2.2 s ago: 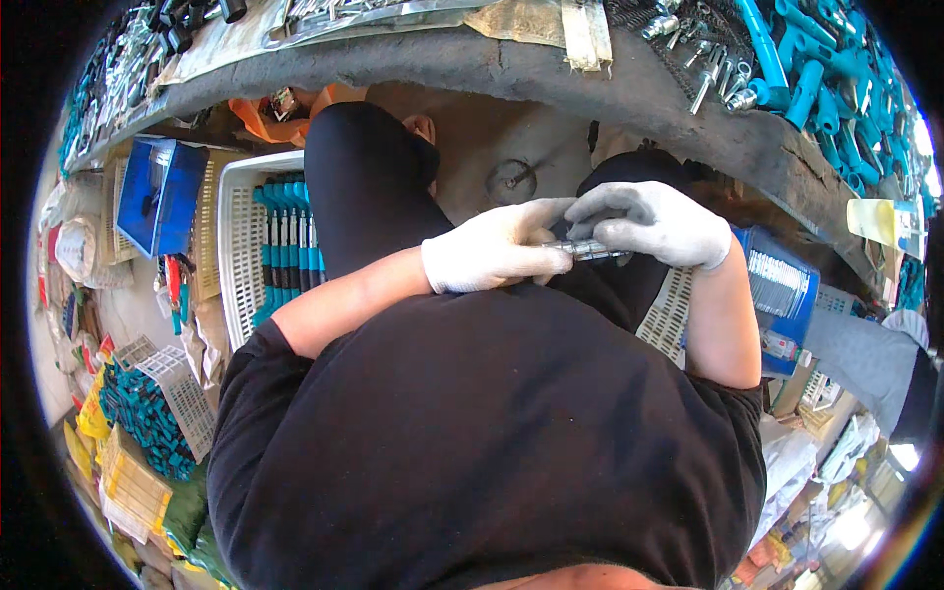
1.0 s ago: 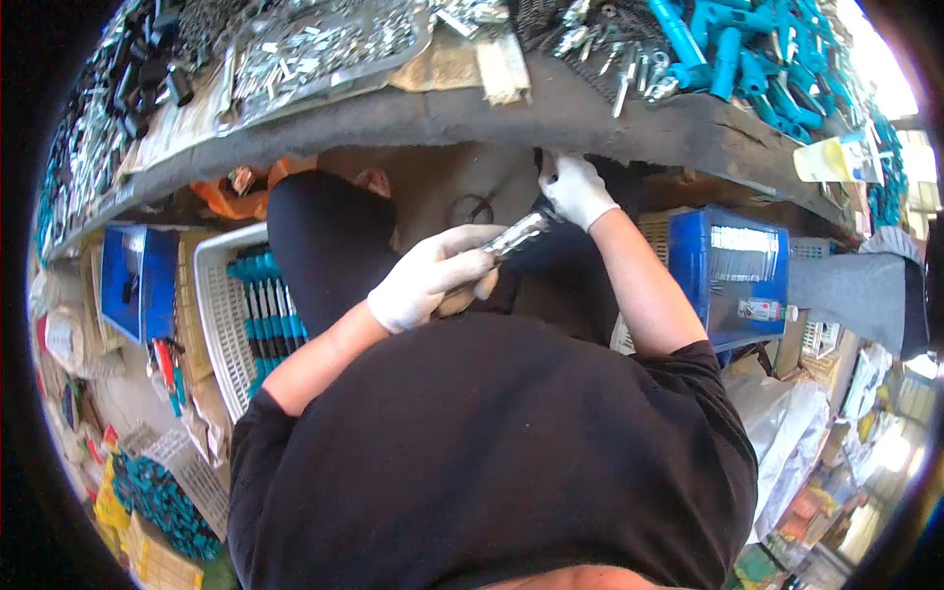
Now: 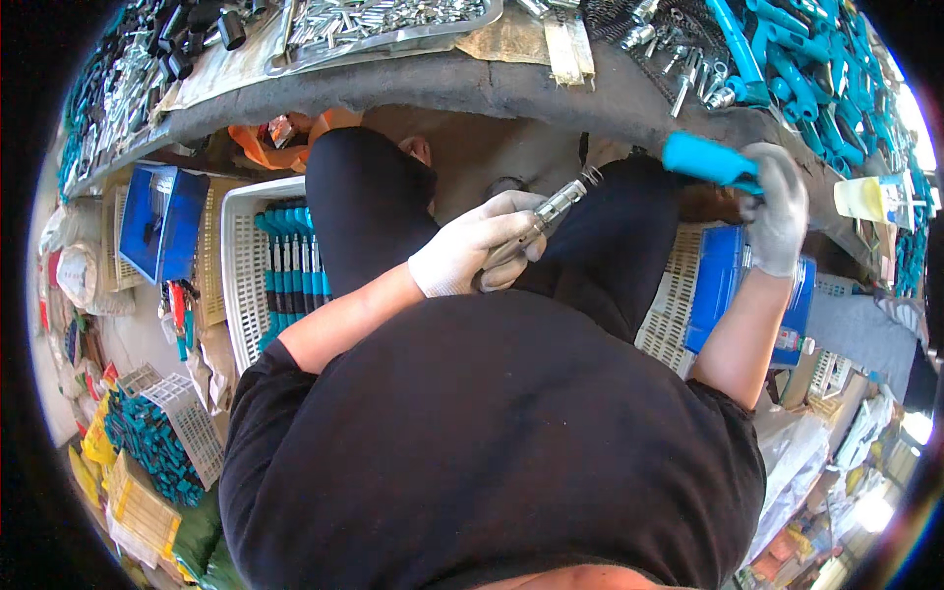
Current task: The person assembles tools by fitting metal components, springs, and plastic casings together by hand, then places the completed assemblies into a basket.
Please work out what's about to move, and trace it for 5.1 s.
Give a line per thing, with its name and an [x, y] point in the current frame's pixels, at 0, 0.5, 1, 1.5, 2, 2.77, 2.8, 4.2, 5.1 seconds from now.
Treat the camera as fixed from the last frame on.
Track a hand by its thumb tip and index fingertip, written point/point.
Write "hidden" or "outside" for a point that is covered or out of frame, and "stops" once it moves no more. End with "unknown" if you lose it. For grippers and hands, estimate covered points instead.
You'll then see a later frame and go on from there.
silver metal tube mechanism: [537, 221] [509, 264] [510, 265] [494, 265] hidden hidden hidden hidden hidden
teal slotted tube casing: [714, 162] [592, 216] [579, 221] [556, 219] [512, 234] [451, 170] [452, 170] [418, 155] [409, 169]
left hand: [528, 220]/[550, 213] [540, 237]/[553, 235] [533, 233]/[548, 253] [523, 234]/[515, 270] [509, 215]/[525, 248] [448, 185]/[480, 178] [448, 184]/[479, 177] [426, 174]/[457, 176] [421, 184]/[452, 190]
right hand: [764, 155]/[750, 154] [607, 178]/[612, 190] [597, 177]/[604, 197] [584, 176]/[591, 196] [534, 178]/[537, 197] [627, 53]/[625, 41] [647, 48]/[644, 36] outside outside

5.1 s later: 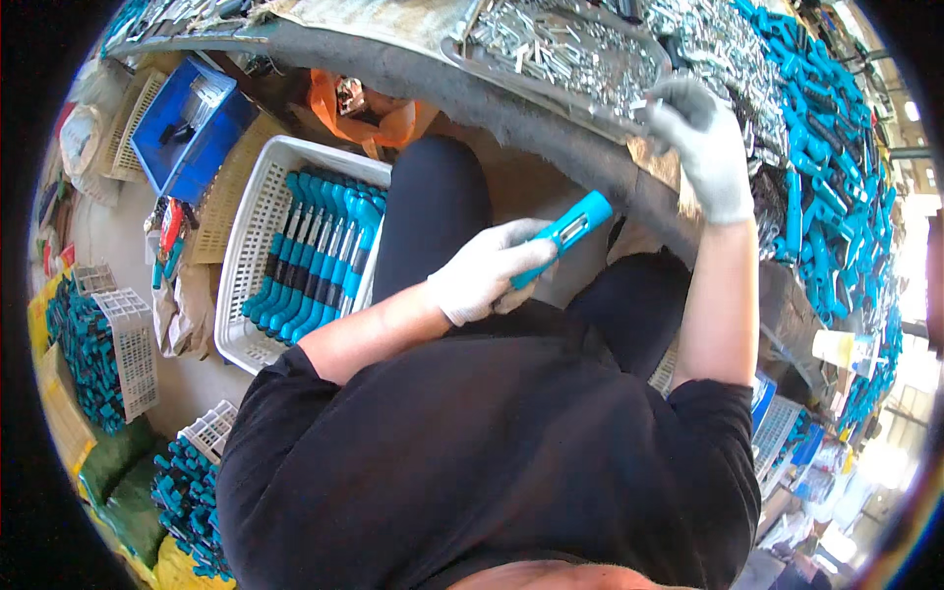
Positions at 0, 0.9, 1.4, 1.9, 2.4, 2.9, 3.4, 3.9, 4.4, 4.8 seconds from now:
silver metal tube mechanism: hidden hidden hidden [542, 292] [511, 267] [511, 274] [521, 290] [531, 307] [541, 324] [524, 305]
teal slotted tube casing: [562, 236] [600, 279] [625, 285] [608, 215] [559, 190] [559, 187] [603, 200] [605, 226] [610, 252] [581, 223]
left hand: [554, 248]/[560, 257] [598, 295]/[594, 282] [605, 317]/[598, 313] [580, 235]/[588, 254] [540, 216]/[551, 223] [530, 212]/[554, 217] [590, 248]/[584, 221] [587, 277]/[577, 228] [593, 286]/[607, 250] [569, 244]/[573, 208]
right hand: [651, 108]/[646, 100] [604, 297]/[614, 294] [626, 296]/[662, 246] [669, 133]/[664, 113] [605, 74]/[604, 79] [618, 83]/[625, 84] [621, 213]/[624, 205] [615, 243]/[628, 229] [626, 242]/[637, 191] [628, 182]/[629, 169]

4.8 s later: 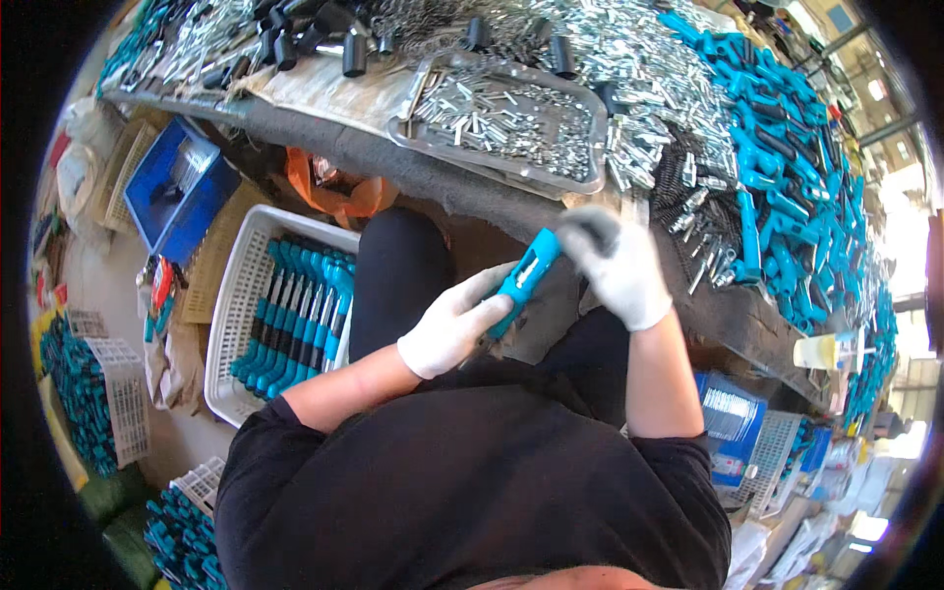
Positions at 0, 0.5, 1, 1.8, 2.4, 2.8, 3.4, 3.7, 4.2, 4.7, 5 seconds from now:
silver metal tube mechanism: [475, 361] [457, 342] [457, 340] [466, 334] [473, 329] [420, 327] [391, 327] [401, 339] [411, 360] stops
teal slotted tube casing: [524, 280] [498, 268] [498, 268] [503, 256] [506, 246] [442, 246] [406, 252] [417, 262] [434, 282] stops
left hand: [511, 302]/[518, 266] [478, 280]/[502, 263] [478, 279]/[502, 263] unknown
right hand: [563, 237]/[566, 223] [555, 143]/[553, 133] [556, 161]/[559, 155] [580, 141]/[581, 140] [593, 163]/[594, 162] [592, 228]/[591, 221] [602, 238]/[601, 232] [601, 226]/[599, 218] stops

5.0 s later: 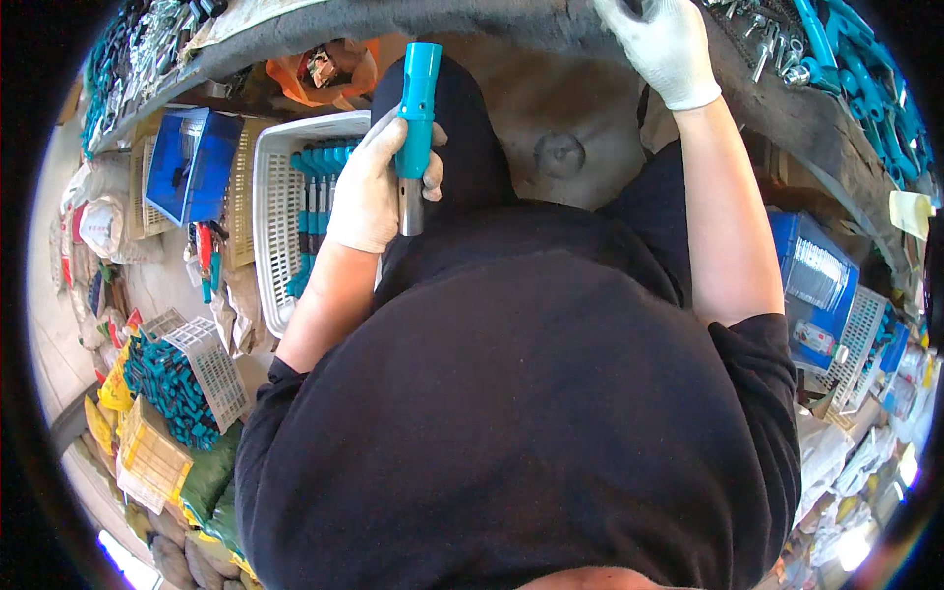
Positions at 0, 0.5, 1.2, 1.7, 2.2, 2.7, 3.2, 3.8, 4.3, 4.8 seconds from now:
silver metal tube mechanism: [411, 206] [415, 221] [436, 186] [435, 180] [434, 179] [430, 185] [467, 196] hidden hidden hidden
teal slotted tube casing: [417, 111] [424, 122] [466, 107] [472, 108] [473, 106] [461, 97] [506, 78] [575, 79] [569, 97] [561, 103]
left hand: [393, 117]/[432, 122] [402, 132]/[435, 129] [447, 111]/[476, 111] [451, 112]/[485, 108] [450, 109]/[486, 106] [434, 107]/[473, 97] [482, 99]/[522, 81] [562, 127]/[563, 73] [551, 135]/[559, 91] [545, 125]/[571, 102]
right hand: outside outside [619, 1]/outside outside outside outside [511, 98]/[516, 80] [571, 110]/[576, 76] [567, 125]/[565, 108] [563, 126]/[565, 101]

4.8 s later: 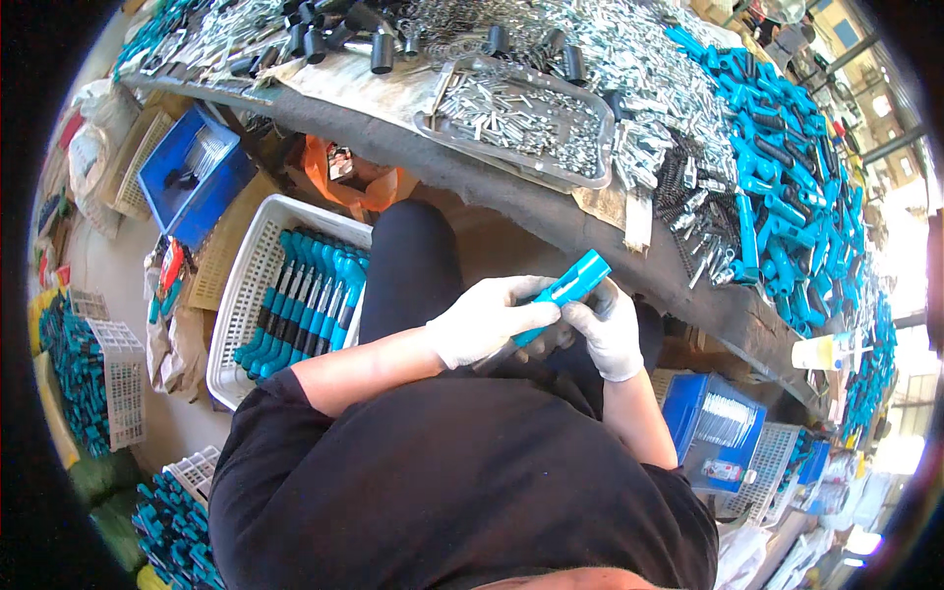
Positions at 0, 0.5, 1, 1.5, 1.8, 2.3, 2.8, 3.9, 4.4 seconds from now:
silver metal tube mechanism: hidden [506, 323] [518, 264] [466, 313] [472, 318] hidden hidden hidden hidden
teal slotted tube casing: [563, 295] [559, 232] [504, 181] [504, 237] [512, 245] [506, 258] [541, 290] [561, 338] [542, 351]
black plastic sleeve: [612, 103] [612, 103] [612, 103] [621, 94] [620, 98] [657, 84] [649, 261] [622, 325] [567, 347]
left hand: [558, 313]/[568, 295] [557, 259]/[571, 245] [506, 190]/[516, 181] [505, 234]/[514, 250] [515, 249]/[520, 264] [509, 264]/[515, 269] [544, 300]/[546, 295] [560, 360]/[553, 328] [563, 380]/[558, 343]
right hand: [560, 311]/[562, 291] [506, 347]/[481, 323] [504, 285]/[515, 277] [620, 105]/[627, 98] [626, 109]/[630, 93] [675, 100]/[680, 100] [662, 286]/[673, 283] [612, 358]/[620, 313] [567, 329]/[575, 329]

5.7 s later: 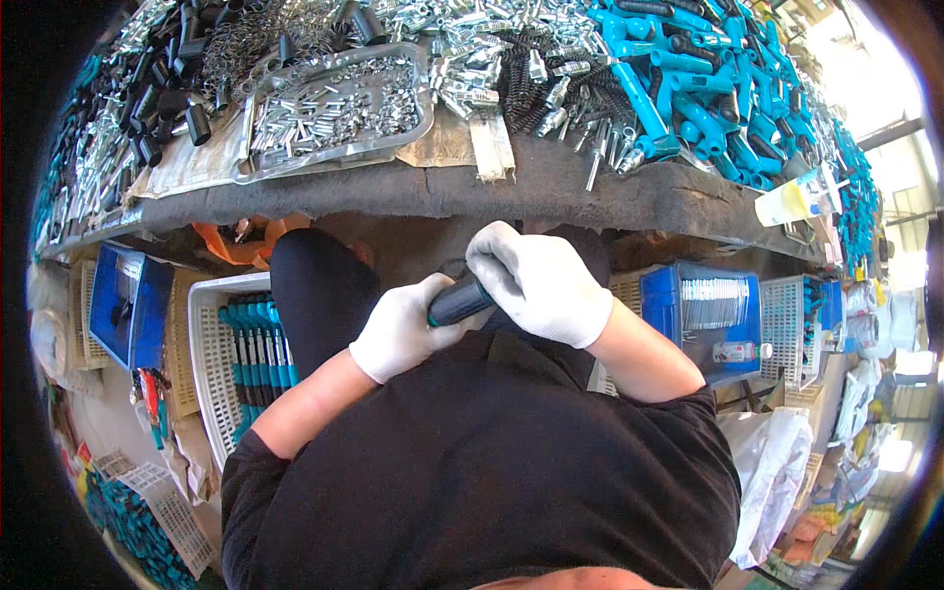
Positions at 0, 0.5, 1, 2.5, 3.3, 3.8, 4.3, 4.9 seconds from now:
teal slotted tube casing: [435, 314] [483, 287] [475, 283] [445, 331] [434, 311] [421, 307] [429, 315] [421, 323]
black plastic sleeve: [462, 301] [484, 287] [477, 281] [449, 329] [438, 308] [427, 303] [434, 313] [427, 321]
narrow dark coil spring: hidden [534, 251] [520, 241] [480, 323] hidden hidden hidden hidden
teal and black pistol-grip handle: hidden hidden [730, 158] [528, 307] [515, 243] [501, 248] [492, 318] [487, 325]
left hand: [470, 331]/[457, 300] [497, 326]/[482, 299] [491, 316]/[475, 296] [446, 360]/[433, 335] [445, 350]/[438, 328] [429, 337]/[421, 313] stops
right hand: [479, 272]/[481, 262] [693, 124]/[710, 101] [749, 153]/[773, 147] [540, 324]/[495, 306] [468, 289]/[461, 228] [551, 136]/[523, 113] [493, 381]/[429, 340] [497, 329]/[432, 294]

